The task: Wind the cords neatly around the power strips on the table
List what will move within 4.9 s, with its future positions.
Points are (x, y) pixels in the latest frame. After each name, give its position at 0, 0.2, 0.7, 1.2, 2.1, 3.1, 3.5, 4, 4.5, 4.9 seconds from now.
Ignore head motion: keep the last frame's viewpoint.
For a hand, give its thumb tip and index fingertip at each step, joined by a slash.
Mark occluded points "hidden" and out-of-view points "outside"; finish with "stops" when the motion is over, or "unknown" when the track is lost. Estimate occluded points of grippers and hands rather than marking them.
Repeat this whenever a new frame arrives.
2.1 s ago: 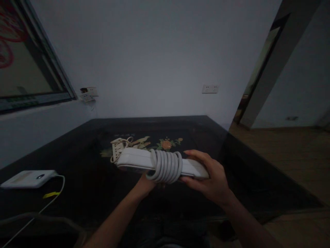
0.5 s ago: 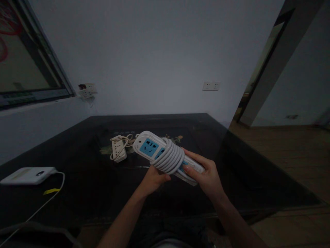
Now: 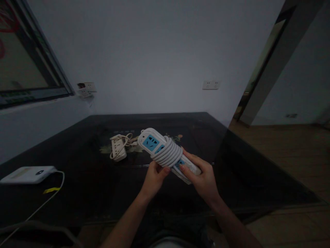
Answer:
white power strip with blue sockets: (168, 152) (169, 151) (177, 147) (181, 145) (164, 165) (165, 169) (167, 177) (174, 180) (166, 181) (160, 179)
right hand: (180, 165)/(179, 150) (179, 165)/(179, 150) (186, 159)/(187, 146) (191, 156)/(193, 144) (174, 176)/(171, 161) (171, 168)/(169, 161) (166, 173)/(161, 161) (181, 165)/(177, 158) (182, 168)/(180, 154) (181, 180)/(181, 159)

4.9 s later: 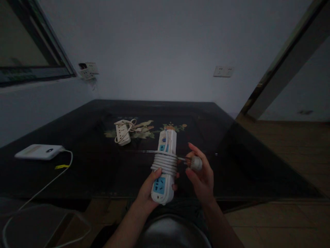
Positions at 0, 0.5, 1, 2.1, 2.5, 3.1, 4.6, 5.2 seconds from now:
white power strip with blue sockets: (165, 165) (169, 168) (170, 168) (169, 163) (172, 163) (168, 162) (164, 165) (164, 164)
left hand: (162, 168)/(171, 166) (174, 184)/(158, 150) (175, 188)/(160, 154) (177, 175)/(163, 150) (164, 168)/(173, 159) (169, 174)/(165, 154) (168, 176)/(157, 153) (168, 173)/(159, 153)
right hand: (188, 167)/(189, 147) (208, 151)/(198, 145) (209, 151)/(199, 145) (182, 168)/(184, 156) (181, 168)/(184, 157) (178, 169)/(180, 158) (175, 157)/(168, 142) (173, 154)/(169, 148)

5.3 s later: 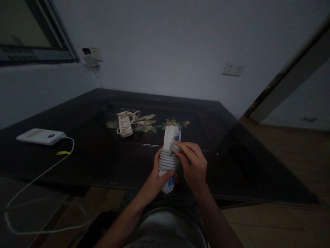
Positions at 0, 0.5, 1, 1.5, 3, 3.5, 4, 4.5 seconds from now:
left hand: (172, 169)/(163, 148) (171, 168)/(161, 148) (169, 166)/(159, 147) (171, 167)/(161, 147) (159, 164)/(180, 176) (167, 170)/(179, 175) (171, 172)/(170, 152) (166, 170)/(174, 167)
right hand: (178, 150)/(173, 143) (178, 151)/(174, 142) (179, 150)/(174, 142) (180, 154)/(174, 143) (188, 156)/(184, 142) (181, 159)/(173, 146) (182, 162)/(176, 148) (188, 167)/(191, 150)

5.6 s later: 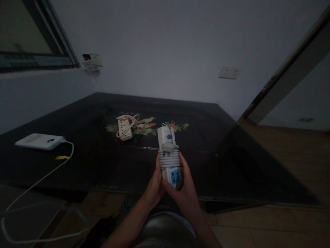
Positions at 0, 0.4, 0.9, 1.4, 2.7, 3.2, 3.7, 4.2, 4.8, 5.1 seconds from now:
white power strip with blue sockets: (169, 158) (180, 159) (207, 128) (206, 130) (209, 134) stops
cream power strip with cord: (125, 128) (125, 128) (125, 128) (125, 128) (125, 128) (125, 127) (132, 127) (151, 133) (170, 146) (169, 146)
left hand: (159, 162)/(161, 153) (170, 164)/(171, 150) (175, 149)/(179, 147) (162, 135)/(164, 136) (119, 118)/(119, 113) (130, 127)/(120, 122) (134, 128)/(125, 119) (153, 136)/(150, 126) (171, 152)/(171, 140) (169, 147)/(172, 142)
right hand: (165, 180)/(179, 154) (176, 172)/(189, 153) (206, 140)/(214, 128) (206, 138)/(213, 130) (196, 134)/(194, 129) (186, 140)/(183, 140) (185, 141)/(181, 141) (184, 142)/(181, 140) (186, 158)/(181, 146) (189, 155)/(184, 145)

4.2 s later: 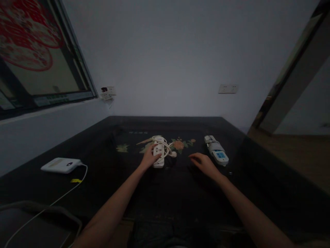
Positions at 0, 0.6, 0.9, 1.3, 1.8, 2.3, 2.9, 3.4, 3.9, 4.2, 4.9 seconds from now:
cream power strip with cord: (159, 152) (178, 165) (177, 165) (179, 164) (178, 165) (179, 165) (179, 165) (177, 165) stops
left hand: (160, 155)/(158, 145) (180, 172)/(179, 158) (177, 166)/(180, 160) (185, 172)/(189, 172) (184, 174)/(187, 169) (180, 166)/(180, 158) (177, 160)/(177, 154) (175, 157)/(177, 155) stops
right hand: (192, 160)/(188, 158) (196, 178)/(189, 164) (198, 174)/(192, 163) (198, 179)/(194, 174) (191, 172)/(190, 168) (191, 159)/(193, 161) (188, 161)/(184, 155) (186, 163)/(182, 155) (186, 164)/(180, 156) (184, 165)/(178, 158) (184, 165)/(181, 160)

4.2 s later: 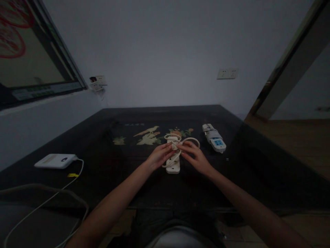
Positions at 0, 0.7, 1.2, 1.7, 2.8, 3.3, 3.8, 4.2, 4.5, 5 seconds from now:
left hand: (173, 147)/(174, 144) (172, 146)/(173, 143) (172, 147)/(173, 145) (173, 147)/(174, 146) (175, 150)/(175, 147) (173, 150)/(173, 147) (174, 151)/(174, 146) (178, 161)/(182, 148) (178, 164)/(188, 159) (178, 165)/(187, 155)
right hand: (181, 154)/(175, 148) (182, 154)/(178, 149) (178, 160)/(173, 149) (180, 157)/(176, 146) (199, 139)/(197, 139) (212, 132)/(212, 133) stops

